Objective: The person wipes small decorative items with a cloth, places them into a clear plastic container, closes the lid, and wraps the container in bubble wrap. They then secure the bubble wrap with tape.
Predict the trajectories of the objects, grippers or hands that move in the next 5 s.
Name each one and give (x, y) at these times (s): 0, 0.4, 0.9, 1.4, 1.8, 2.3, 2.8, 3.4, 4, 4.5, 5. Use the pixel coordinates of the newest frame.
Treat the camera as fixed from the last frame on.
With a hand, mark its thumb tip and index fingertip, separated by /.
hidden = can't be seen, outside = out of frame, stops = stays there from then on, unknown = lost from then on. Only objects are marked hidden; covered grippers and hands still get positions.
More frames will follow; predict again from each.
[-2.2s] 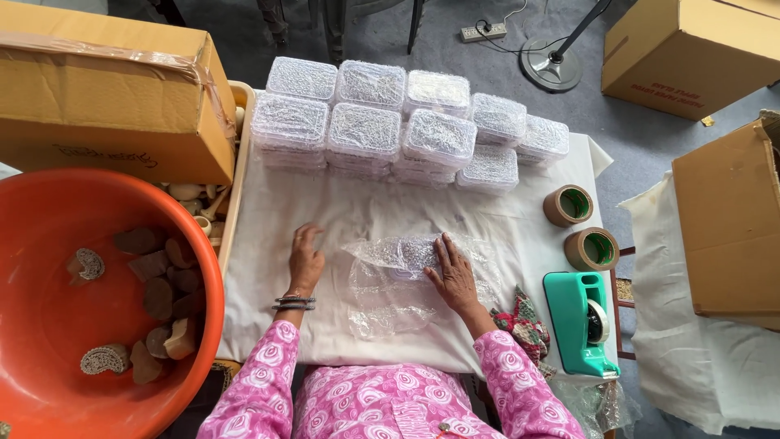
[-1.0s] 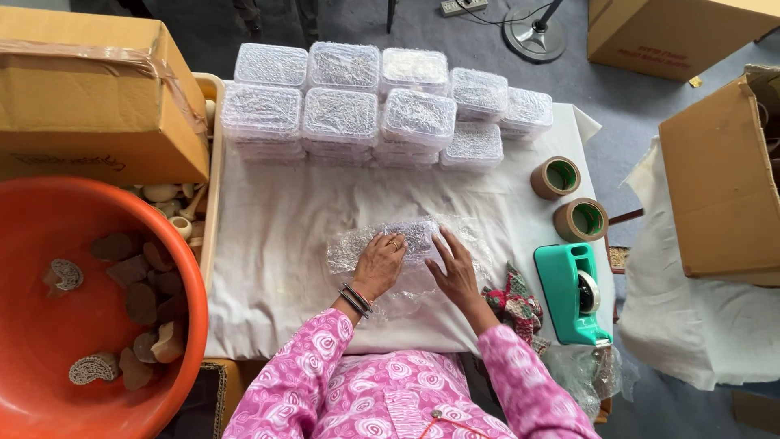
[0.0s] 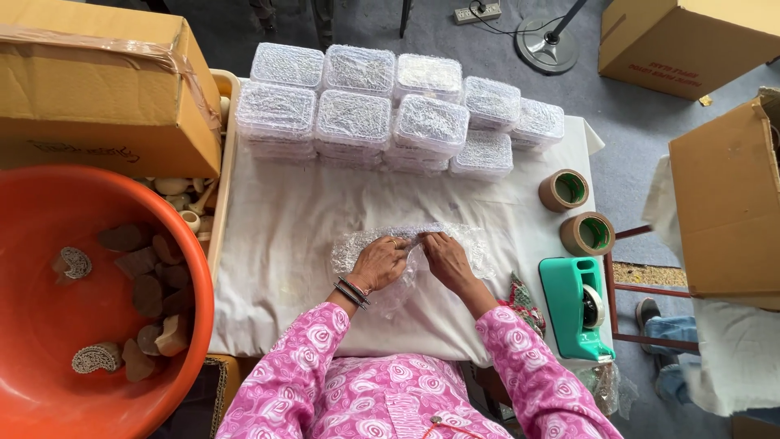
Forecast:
bubble wrap sheet: (408, 256) (406, 251) (405, 250) (402, 248) (403, 248) (405, 248) (408, 248) (411, 247) (393, 245) stops
strip of clear tape: hidden hidden hidden hidden hidden hidden hidden hidden (584, 314) (577, 342) (596, 347)
left hand: (405, 260)/(405, 255) (404, 271)/(404, 235) (332, 235)/(334, 232) (409, 267)/(417, 246) (410, 270)/(414, 248) (409, 270)/(416, 248) (387, 271)/(375, 236) (419, 272)/(420, 242) (407, 266)/(402, 238) stops
right hand: (423, 245)/(422, 239) (419, 241)/(425, 238) (419, 239)/(423, 230) (437, 223)/(438, 216) (439, 261)/(465, 233) (442, 255)/(450, 232) (420, 253)/(433, 226) (419, 250)/(433, 225) (586, 316)/(587, 313) (581, 350)/(578, 348) (604, 356)/(599, 358)

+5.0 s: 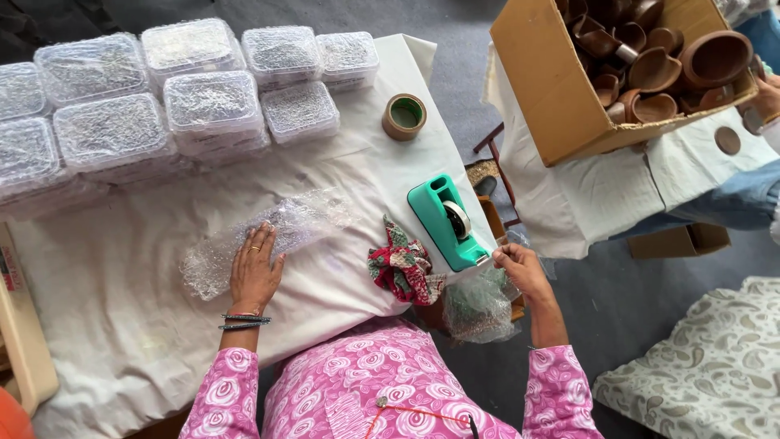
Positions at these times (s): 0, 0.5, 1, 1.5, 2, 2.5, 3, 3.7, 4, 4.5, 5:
strip of clear tape: (486, 249) (488, 268) (467, 247) (285, 220) (286, 223) hidden hidden hidden hidden hidden hidden
left hand: (285, 257)/(275, 229) (285, 256)/(274, 227) (290, 263)/(278, 233) (289, 261)/(281, 231) (292, 271)/(279, 232) (293, 271)/(278, 234) (296, 270)/(275, 233) (296, 266)/(274, 231) (299, 261)/(273, 235) (320, 263)/(308, 228) (302, 255)/(293, 230)
right hand: (494, 254)/(492, 257) (488, 270)/(487, 270) (471, 248)/(470, 244) (282, 215)/(288, 217) (284, 219)/(294, 211) (331, 226)/(339, 212) (311, 221)/(316, 209) (319, 231)/(311, 220) (312, 230)/(316, 221) (319, 222)/(330, 205) (309, 215)/(313, 206)

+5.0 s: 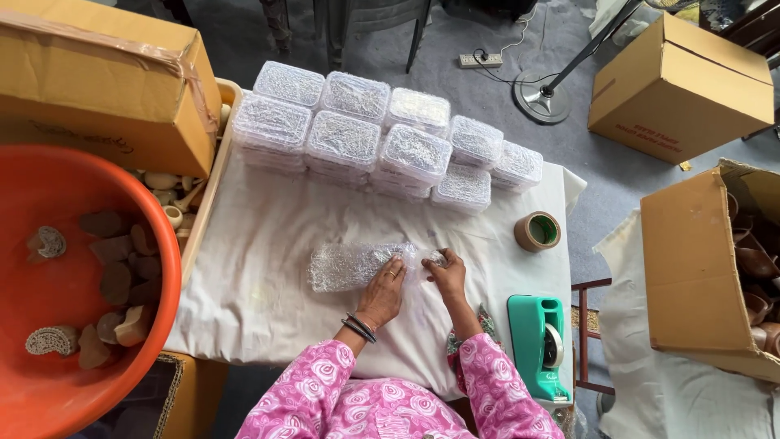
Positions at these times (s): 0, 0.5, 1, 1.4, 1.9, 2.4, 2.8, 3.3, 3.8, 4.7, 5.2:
left hand: (401, 289)/(405, 265) (392, 299)/(400, 276) (369, 302)/(385, 269) (364, 299)/(384, 270) (362, 296)/(361, 272) (344, 252)/(352, 232) (350, 270)/(349, 259) (349, 276)/(344, 272) (348, 272)/(345, 269) (347, 254)/(342, 252) (377, 255)/(363, 239)
right hand: (423, 260)/(429, 255) (412, 259)/(404, 255) (377, 302)/(380, 270) (391, 281)/(391, 256) (378, 286)/(384, 256) (385, 270)/(387, 265) stops

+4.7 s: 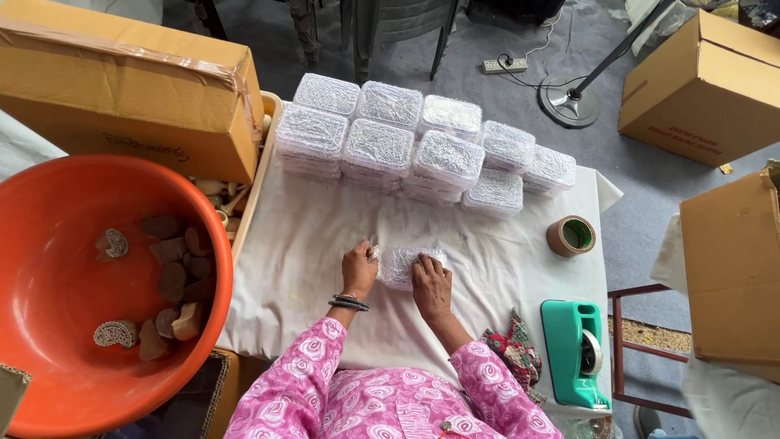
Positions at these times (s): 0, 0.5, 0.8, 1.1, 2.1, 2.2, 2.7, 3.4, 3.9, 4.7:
left hand: (375, 256)/(370, 253) (404, 257)/(391, 241) (405, 262)/(392, 244) (376, 261)/(372, 243) (407, 275)/(404, 251) (408, 276)/(405, 252) (403, 284)/(410, 261) (407, 283)/(406, 255) (409, 281)/(406, 255) (413, 286)/(411, 257)
right hand: (413, 272)/(414, 263) (414, 273)/(415, 264) (413, 267)/(416, 263) (416, 269)/(421, 267) (414, 262)/(425, 245) (415, 262)/(426, 247) (434, 263)/(432, 248) (423, 283)/(415, 260) (422, 284)/(413, 260) (416, 287)/(417, 256)

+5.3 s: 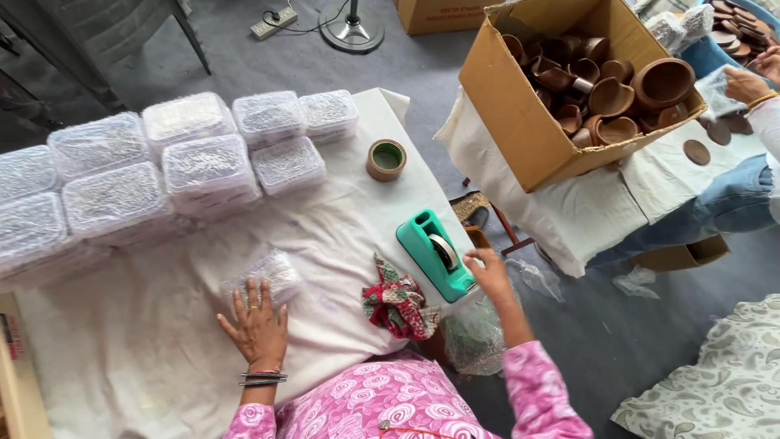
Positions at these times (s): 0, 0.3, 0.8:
right hand: (465, 258)/(467, 254) (469, 275)/(468, 275) (481, 269)/(481, 272)

